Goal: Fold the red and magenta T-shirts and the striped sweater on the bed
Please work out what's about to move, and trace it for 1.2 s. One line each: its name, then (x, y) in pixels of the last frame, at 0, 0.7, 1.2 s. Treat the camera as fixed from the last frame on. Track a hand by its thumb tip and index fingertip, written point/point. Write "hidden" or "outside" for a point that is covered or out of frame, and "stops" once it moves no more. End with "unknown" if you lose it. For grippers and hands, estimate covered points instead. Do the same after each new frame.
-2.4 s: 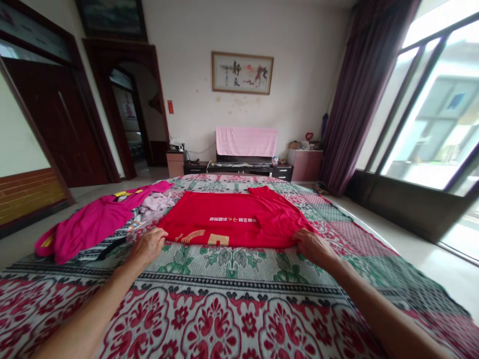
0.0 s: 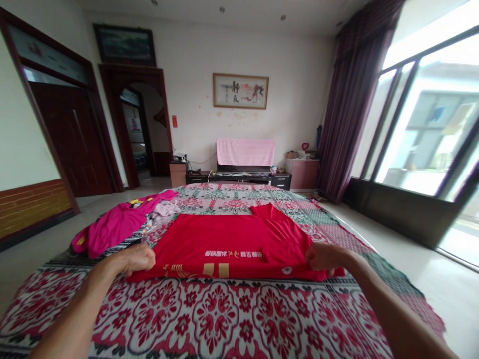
left hand: (146, 267)/(146, 271) (162, 267)/(154, 271) (170, 253)/(167, 256)
right hand: (317, 271)/(316, 271) (308, 271)/(308, 277) (284, 261)/(281, 264)

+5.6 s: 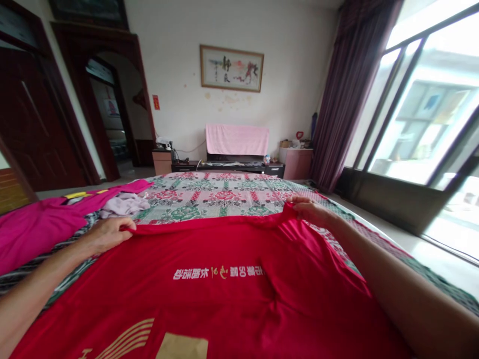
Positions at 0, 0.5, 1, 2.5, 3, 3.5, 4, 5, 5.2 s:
right hand: (293, 209)/(287, 203) (283, 220)/(282, 223) (277, 220)/(273, 221) (257, 234)/(255, 238) (259, 236)/(257, 240) (256, 237)/(255, 241) (252, 239)/(247, 244) (294, 217)/(288, 217) (309, 226)/(306, 229)

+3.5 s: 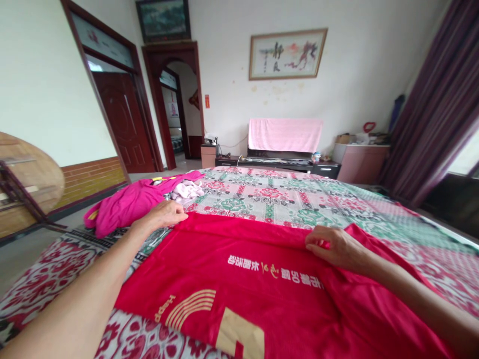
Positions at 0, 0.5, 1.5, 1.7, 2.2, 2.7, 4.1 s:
left hand: (186, 216)/(179, 222) (186, 221)/(188, 220) (198, 212)/(197, 212) (234, 223)/(236, 223) (353, 284)/(347, 277) (347, 262)/(349, 265) (310, 249)/(290, 229)
right hand: (310, 244)/(309, 249) (306, 246)/(298, 249) (366, 232)/(355, 230) (389, 248)/(383, 250) (375, 249)/(380, 260) (384, 243)/(382, 251) (383, 236)/(379, 237)

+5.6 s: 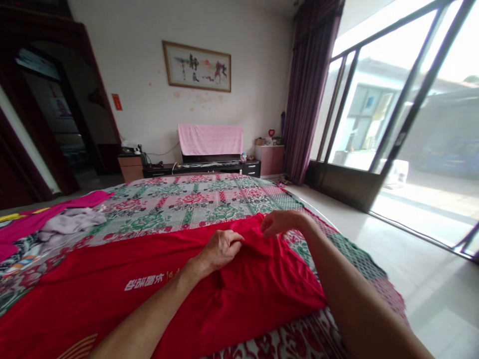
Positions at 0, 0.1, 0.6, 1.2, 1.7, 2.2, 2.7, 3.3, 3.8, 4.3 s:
red printed T-shirt: (176, 289) (176, 289) (176, 288) (176, 288) (178, 286) (177, 289) (172, 291) (165, 294) (167, 295) (176, 290)
left hand: (240, 243)/(247, 246) (238, 243)/(246, 245) (233, 251)/(241, 254) (236, 252)/(238, 256) (219, 237)/(223, 241) (212, 240)/(220, 241) (227, 263)/(229, 266) (221, 250)/(229, 252) (224, 250)/(222, 259) (202, 236)/(206, 238)
right hand: (268, 238)/(266, 238) (266, 236)/(264, 237) (267, 227)/(271, 232) (270, 235)/(280, 237) (264, 218)/(263, 214) (264, 213)/(261, 214) (262, 270)/(264, 259) (274, 251)/(271, 254) (270, 232)/(273, 238) (262, 229)/(255, 228)

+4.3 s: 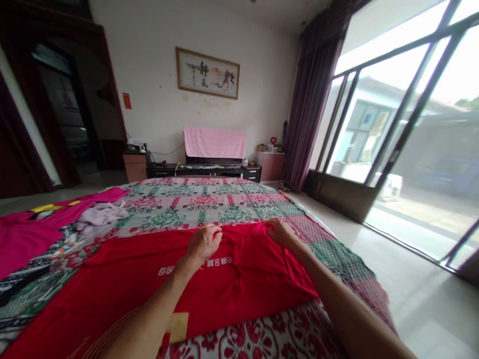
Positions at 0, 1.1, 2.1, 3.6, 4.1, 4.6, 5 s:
left hand: (220, 233)/(222, 235) (197, 241)/(198, 238) (154, 249)/(156, 244) (62, 310)/(32, 321) (49, 320)/(25, 325) (45, 308)/(38, 309) (63, 294)/(62, 290)
right hand: (270, 231)/(263, 229) (226, 244)/(221, 236) (226, 243)/(222, 234) (226, 241)/(222, 234) (120, 241)/(117, 236) (114, 236)/(106, 237) (140, 224)/(133, 222)

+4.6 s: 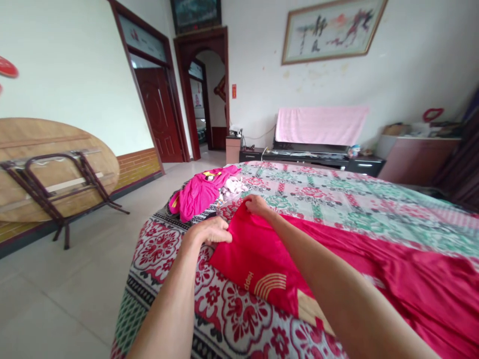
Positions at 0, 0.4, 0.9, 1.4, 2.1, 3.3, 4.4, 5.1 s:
red printed T-shirt: (326, 283) (339, 282) (346, 283) (347, 284) (356, 287) (356, 284) (374, 297) (384, 295)
left hand: (227, 241)/(223, 240) (240, 238)/(238, 235) (294, 267)/(289, 266) (320, 268)/(311, 271) (303, 265)/(297, 256) (318, 300)/(324, 308) (312, 297)/(301, 248) (290, 271)/(282, 268)
right hand: (245, 205)/(239, 204) (268, 203)/(261, 199) (297, 211)/(294, 213) (306, 217)/(304, 207) (316, 225)/(314, 217) (315, 221)/(312, 215) (319, 235)/(311, 226) (336, 299)/(341, 304)

